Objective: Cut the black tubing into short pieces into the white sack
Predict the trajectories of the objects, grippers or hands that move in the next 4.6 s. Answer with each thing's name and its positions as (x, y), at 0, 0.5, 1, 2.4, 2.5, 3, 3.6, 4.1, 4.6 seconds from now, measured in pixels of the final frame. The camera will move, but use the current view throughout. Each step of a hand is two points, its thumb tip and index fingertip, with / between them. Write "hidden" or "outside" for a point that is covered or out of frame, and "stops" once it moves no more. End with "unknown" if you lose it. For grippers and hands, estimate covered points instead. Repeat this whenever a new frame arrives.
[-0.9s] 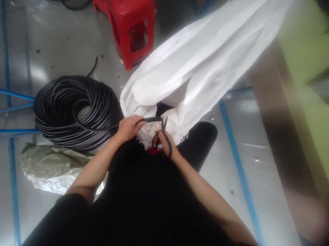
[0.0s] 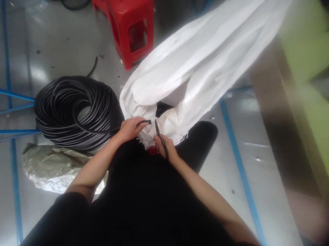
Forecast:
black-handled scissors: (161, 139) (166, 135) (158, 139) (163, 129) (160, 131) (161, 131) (168, 130) (166, 129) (161, 134)
long coiled black tubing: (143, 122) (145, 129) (144, 122) (144, 113) (145, 112) (151, 118) (155, 128) (148, 116) (152, 122)
left hand: (147, 123)/(146, 124) (147, 132)/(149, 129) (147, 123)/(146, 124) (146, 115)/(147, 114) (148, 115)/(150, 114) (155, 121)/(155, 124) (159, 131)/(163, 122) (150, 118)/(150, 119) (155, 124)/(153, 128)
right hand: (154, 135)/(156, 143) (160, 128)/(160, 138) (151, 138)/(151, 135) (156, 130)/(156, 130) (153, 132)/(154, 129) (155, 129)/(156, 134) (161, 127)/(162, 134) (161, 130)/(160, 131) (156, 132)/(155, 134)

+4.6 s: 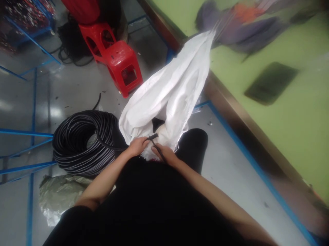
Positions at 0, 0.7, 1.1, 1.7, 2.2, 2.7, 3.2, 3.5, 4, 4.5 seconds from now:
black-handled scissors: (157, 149) (158, 145) (162, 143) (157, 148) (157, 148) (159, 145) (157, 147) (157, 149) (157, 148) (160, 143)
left hand: (149, 141)/(149, 144) (153, 146)/(155, 139) (147, 140)/(148, 141) (149, 141)/(148, 145) (147, 141)/(144, 145) (153, 147)/(155, 137) (145, 136)/(146, 136) (149, 140)/(149, 143) (146, 139)/(145, 143) (150, 147)/(151, 141)
right hand: (152, 148)/(152, 149) (152, 144)/(154, 149) (157, 140)/(158, 146) (152, 149)/(152, 150) (152, 149)/(156, 155) (153, 142)/(157, 149) (152, 148)/(152, 148) (151, 148)/(151, 149) (152, 148)/(155, 153) (154, 142)/(157, 148)

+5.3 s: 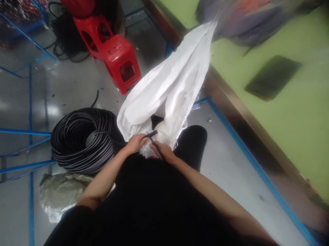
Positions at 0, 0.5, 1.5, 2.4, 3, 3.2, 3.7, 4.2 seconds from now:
long coiled black tubing: (145, 137) (144, 136) (144, 136) (144, 138) (142, 136) (141, 134) (144, 135) (136, 133)
left hand: (148, 138)/(148, 141) (147, 138)/(147, 142) (146, 137)/(147, 138) (149, 140)/(149, 142) (143, 138)/(144, 139) (144, 136)/(144, 137) (147, 138)/(146, 141) (139, 135)/(140, 134)
right hand: (150, 145)/(151, 147) (152, 143)/(156, 150) (150, 146)/(150, 145) (151, 142)/(153, 147) (154, 139)/(155, 144) (151, 146)/(152, 145) (150, 145)/(152, 149) (153, 143)/(157, 150)

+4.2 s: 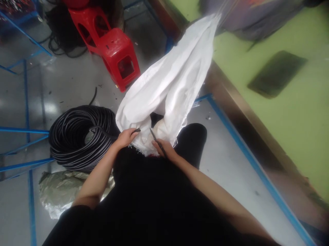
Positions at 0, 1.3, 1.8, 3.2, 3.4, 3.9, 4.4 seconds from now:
black-handled scissors: (157, 141) (158, 144) (157, 145) (157, 152) (159, 151) (156, 143) (150, 135)
long coiled black tubing: (135, 131) (145, 134) (143, 136) (144, 144) (146, 142) (145, 136) (141, 137)
left hand: (139, 133)/(140, 132) (148, 136)/(147, 139) (146, 136)/(145, 140) (145, 146)/(147, 146) (148, 143)/(150, 142) (147, 137)/(148, 138) (145, 139)/(148, 138)
right hand: (152, 142)/(157, 148) (152, 143)/(152, 147) (151, 144)/(154, 150) (152, 153)/(151, 150) (153, 150)/(153, 151) (151, 141)/(155, 148) (144, 131)/(147, 137)

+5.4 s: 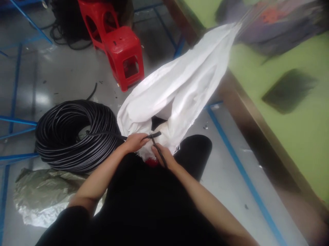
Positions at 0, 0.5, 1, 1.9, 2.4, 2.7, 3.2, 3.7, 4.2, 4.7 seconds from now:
black-handled scissors: (157, 148) (158, 150) (163, 142) (156, 151) (156, 151) (158, 148) (162, 144) (155, 151) (155, 151) (158, 148)
left hand: (149, 139)/(147, 142) (147, 141)/(147, 143) (146, 146)/(148, 143) (146, 141)/(146, 143) (146, 141)/(147, 143) (147, 142)/(148, 143) (142, 141)/(143, 142) (144, 141)/(145, 143) (145, 141)/(145, 143) (148, 145)/(149, 146)
right hand: (151, 147)/(152, 151) (152, 146)/(153, 154) (156, 137)/(158, 143) (150, 150)/(149, 148) (150, 149)/(154, 156) (151, 146)/(154, 153) (156, 140)/(156, 146) (148, 150)/(148, 149) (149, 149)/(151, 156) (151, 145)/(152, 151)

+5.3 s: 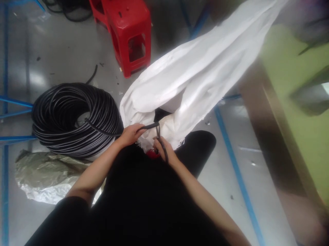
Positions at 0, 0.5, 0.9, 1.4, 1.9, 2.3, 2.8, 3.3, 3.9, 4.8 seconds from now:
long coiled black tubing: (143, 128) (147, 132) (144, 129) (146, 137) (146, 131) (147, 131) (145, 130) (147, 139) (147, 131) (149, 139)
left hand: (145, 130)/(146, 130) (149, 134)/(149, 136) (147, 131)/(147, 133) (149, 140)/(150, 138) (148, 133)/(147, 134) (150, 133)/(149, 135) (147, 132)/(147, 135) (151, 143)/(153, 141) (149, 133)/(148, 135) (153, 140)/(153, 139)
right hand: (155, 139)/(153, 140) (151, 143)/(151, 146) (152, 142)/(154, 148) (159, 134)/(160, 140) (151, 144)/(151, 140) (152, 142)/(152, 146) (153, 142)/(155, 149) (156, 136)/(157, 142) (151, 144)/(150, 141) (154, 138)/(155, 144)

